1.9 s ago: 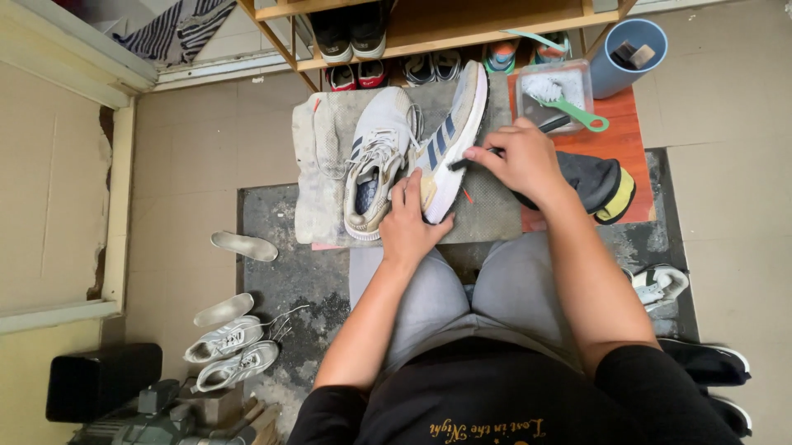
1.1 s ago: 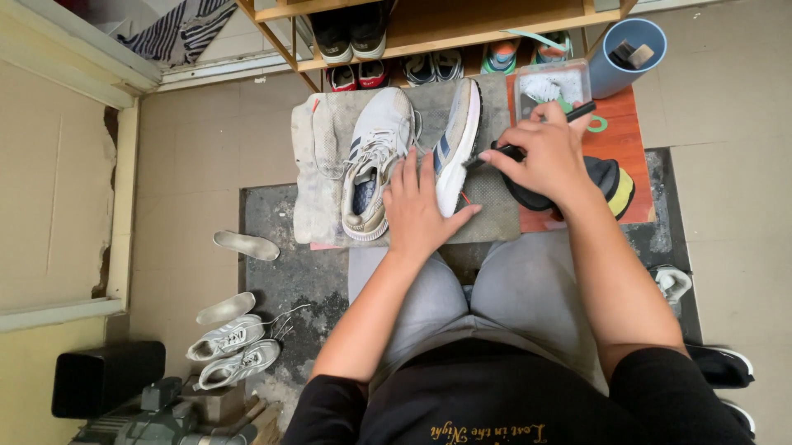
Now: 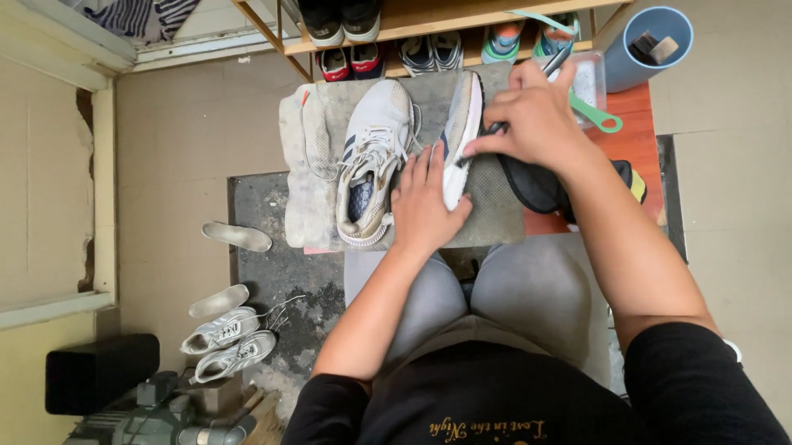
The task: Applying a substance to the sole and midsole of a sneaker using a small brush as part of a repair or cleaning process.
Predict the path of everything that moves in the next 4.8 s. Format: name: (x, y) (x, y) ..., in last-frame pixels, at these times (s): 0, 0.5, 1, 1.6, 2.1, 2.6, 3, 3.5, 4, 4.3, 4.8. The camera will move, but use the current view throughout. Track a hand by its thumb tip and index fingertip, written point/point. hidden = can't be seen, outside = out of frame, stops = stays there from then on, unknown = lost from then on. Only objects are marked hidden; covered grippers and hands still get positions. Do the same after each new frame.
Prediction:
small black long-handled brush: (515, 106) (522, 109) (541, 109) (537, 117) (539, 112) (507, 80) (520, 51) (505, 67) (511, 67) (511, 61) (520, 63)
right hand: (466, 158)/(501, 129) (474, 155)/(511, 138) (479, 127)/(536, 129) (490, 120)/(492, 116) (499, 124)/(508, 119) (474, 126)/(478, 119) (481, 103)/(497, 81) (470, 127)/(481, 103) (476, 121)/(497, 105) (472, 110)/(501, 98) (481, 102)/(516, 93)

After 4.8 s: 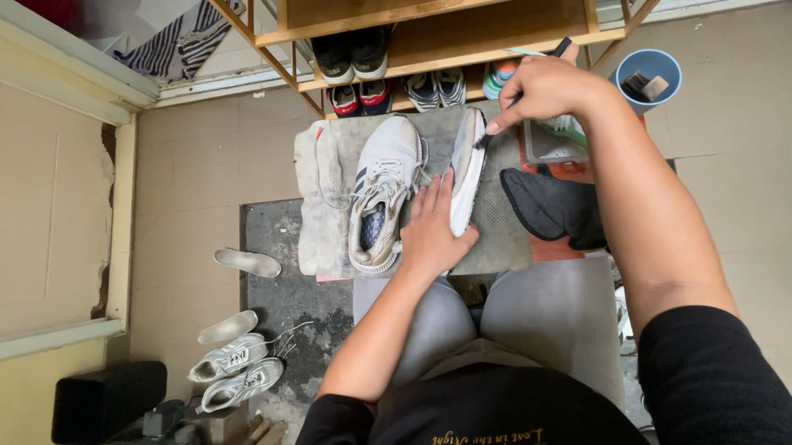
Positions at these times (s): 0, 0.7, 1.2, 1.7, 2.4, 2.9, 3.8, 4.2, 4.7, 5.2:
small black long-handled brush: (523, 95) (496, 87) (490, 86) (501, 79) (506, 83) (517, 83) (525, 119) (523, 138) (530, 116) (508, 102)
right hand: (487, 132)/(521, 123) (469, 136)/(493, 120) (461, 144)/(488, 125) (463, 134)/(490, 119) (465, 139)/(494, 122) (465, 142)/(498, 112) (469, 173)/(513, 140) (461, 185)/(501, 161) (464, 156)/(511, 136) (467, 157)/(502, 133)

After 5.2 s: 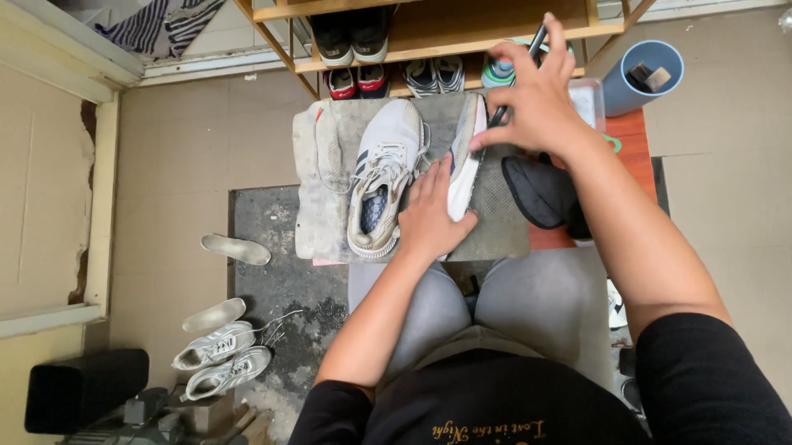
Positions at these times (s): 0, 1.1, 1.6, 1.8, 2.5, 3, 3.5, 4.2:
small black long-handled brush: (511, 89) (517, 64) (503, 76) (519, 60) (503, 80) (516, 63) (519, 52) (504, 81)
right hand: (468, 143)/(504, 120) (473, 97)/(502, 69) (472, 123)/(497, 103) (476, 97)/(504, 79) (478, 122)/(499, 105) (478, 102)/(502, 90) (473, 84)/(501, 70) (474, 119)/(493, 105)

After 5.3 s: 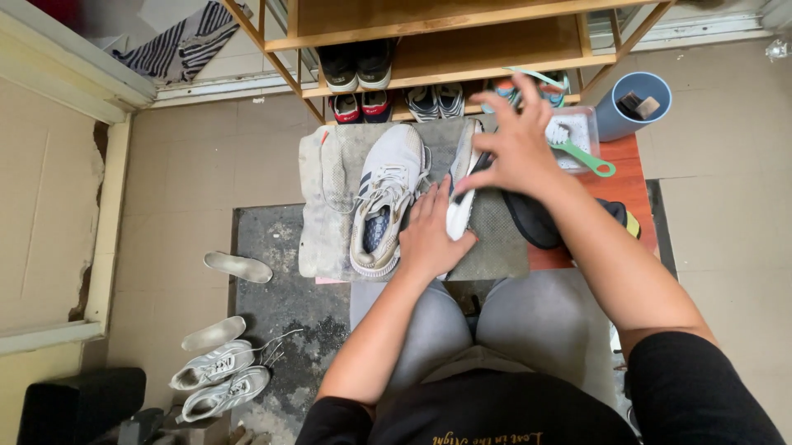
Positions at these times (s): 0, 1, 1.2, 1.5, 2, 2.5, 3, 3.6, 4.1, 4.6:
small black long-handled brush: (494, 145) (537, 126) (500, 176) (501, 180) (517, 169) (511, 169) (502, 191) (521, 163) (498, 196) (527, 136)
left hand: (473, 234)/(446, 176) (471, 231)/(444, 174) (473, 237)/(447, 176) (475, 241)/(444, 175) (492, 255)/(456, 174) (478, 278)/(461, 186) (479, 269)/(460, 185) (478, 267)/(452, 180) (479, 267)/(443, 183) (480, 266)/(443, 183)
right hand: (453, 191)/(487, 160) (477, 148)/(522, 137) (460, 220)/(489, 184) (463, 219)/(496, 196) (467, 209)/(507, 187) (463, 207)/(499, 191) (459, 229)/(489, 208) (471, 191)/(510, 179) (461, 236)/(492, 219) (472, 159)/(512, 150)

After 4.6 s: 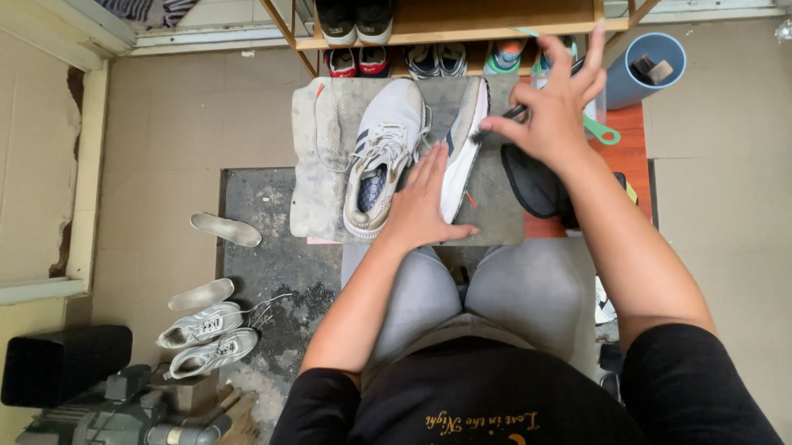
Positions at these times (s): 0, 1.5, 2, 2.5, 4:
small black long-handled brush: (536, 98) (485, 106) (535, 52) (524, 77) (522, 148)
left hand: (476, 233)/(443, 145) (480, 225)/(441, 146) (468, 212)/(444, 145) (473, 213)/(442, 145) (478, 238)/(448, 143)
right hand: (477, 120)/(519, 113) (449, 150)/(482, 137) (477, 80)/(510, 58) (469, 118)/(516, 91) (458, 178)/(498, 159)

